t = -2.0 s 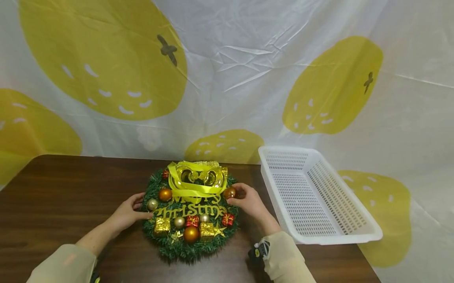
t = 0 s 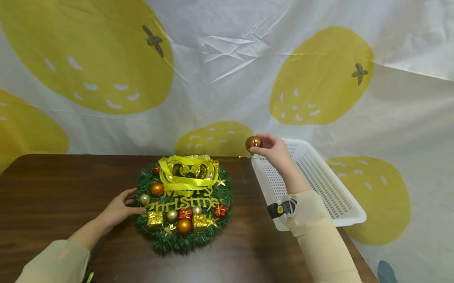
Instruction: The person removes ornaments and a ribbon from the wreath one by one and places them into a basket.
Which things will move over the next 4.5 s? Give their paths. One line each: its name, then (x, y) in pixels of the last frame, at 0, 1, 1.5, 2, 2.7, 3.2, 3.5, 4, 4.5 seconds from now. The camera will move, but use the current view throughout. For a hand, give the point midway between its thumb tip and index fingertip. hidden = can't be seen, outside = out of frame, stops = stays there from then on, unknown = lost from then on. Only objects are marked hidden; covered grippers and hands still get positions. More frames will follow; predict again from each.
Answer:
shiny copper ball ornament: (253, 144) (281, 155) (283, 171) (281, 179) hidden hidden hidden (281, 197) (281, 197)
right hand: (255, 143) (281, 153) (282, 169) (282, 176) (275, 150) (257, 141) (244, 149) (225, 168) (212, 186)

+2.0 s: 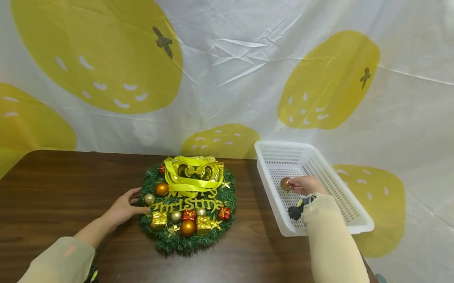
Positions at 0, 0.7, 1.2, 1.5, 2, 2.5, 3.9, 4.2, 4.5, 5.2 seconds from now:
shiny copper ball ornament: (287, 184) hidden hidden hidden (289, 205) stops
small gold ball ornament: (201, 212) (201, 212) (201, 212) (201, 212) (201, 212) (201, 212) hidden (200, 210) (201, 208) (205, 199)
right hand: (288, 179) (281, 153) (264, 144) (250, 151) (230, 170) (216, 188) (200, 207) (201, 205) (203, 200) (208, 191)

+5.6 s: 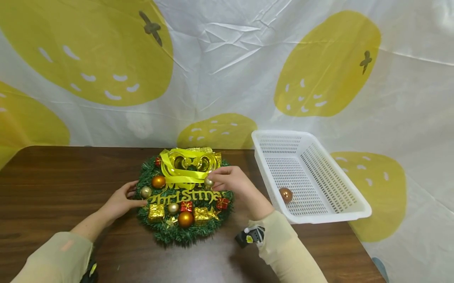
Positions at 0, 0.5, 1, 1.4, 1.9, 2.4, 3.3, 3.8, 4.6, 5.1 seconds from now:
small gold ball ornament: (209, 182) (223, 169) (243, 156) (265, 148) (284, 150) (289, 158) (276, 182) stops
right hand: (212, 175) (226, 163) (246, 152) (268, 145) (285, 146) (289, 154) (286, 149) (255, 151) (204, 187) (194, 202)

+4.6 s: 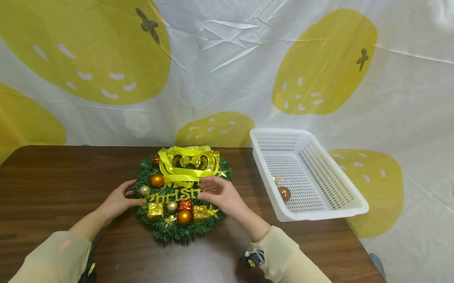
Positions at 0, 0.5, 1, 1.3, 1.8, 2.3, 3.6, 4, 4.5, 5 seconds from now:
matte orange ball ornament: (184, 217) (184, 217) (184, 217) (185, 216) (186, 208) (196, 193) (228, 163) (246, 153) (270, 146) (286, 149)
right hand: (202, 185) (192, 201) (187, 211) (188, 214) (189, 205) (198, 190) (229, 161) (247, 152) (268, 146) (285, 147)

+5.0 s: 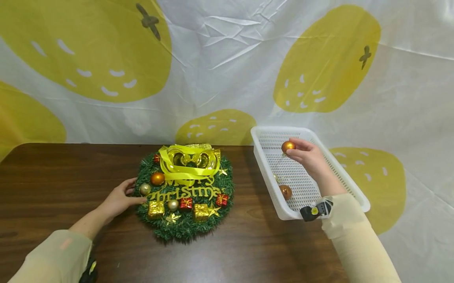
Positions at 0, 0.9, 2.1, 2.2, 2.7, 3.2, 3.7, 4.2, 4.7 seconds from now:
matte orange ball ornament: (288, 148) (294, 161) (279, 180) stops
right hand: (286, 146) (291, 159) (257, 144) (251, 146) (221, 159) (198, 173) (183, 186) (178, 193) (177, 200)

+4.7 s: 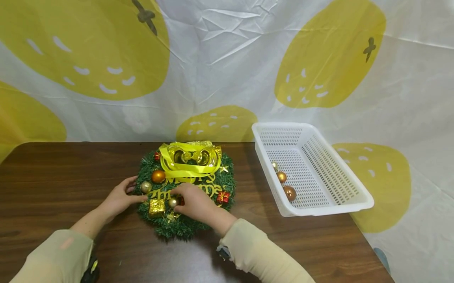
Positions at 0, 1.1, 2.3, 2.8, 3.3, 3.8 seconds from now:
small gold ball ornament: (172, 202) (190, 182) (214, 166) (228, 159) (250, 148) (277, 140)
right hand: (178, 198) (192, 179) (217, 165) (231, 157) (252, 147) (277, 141)

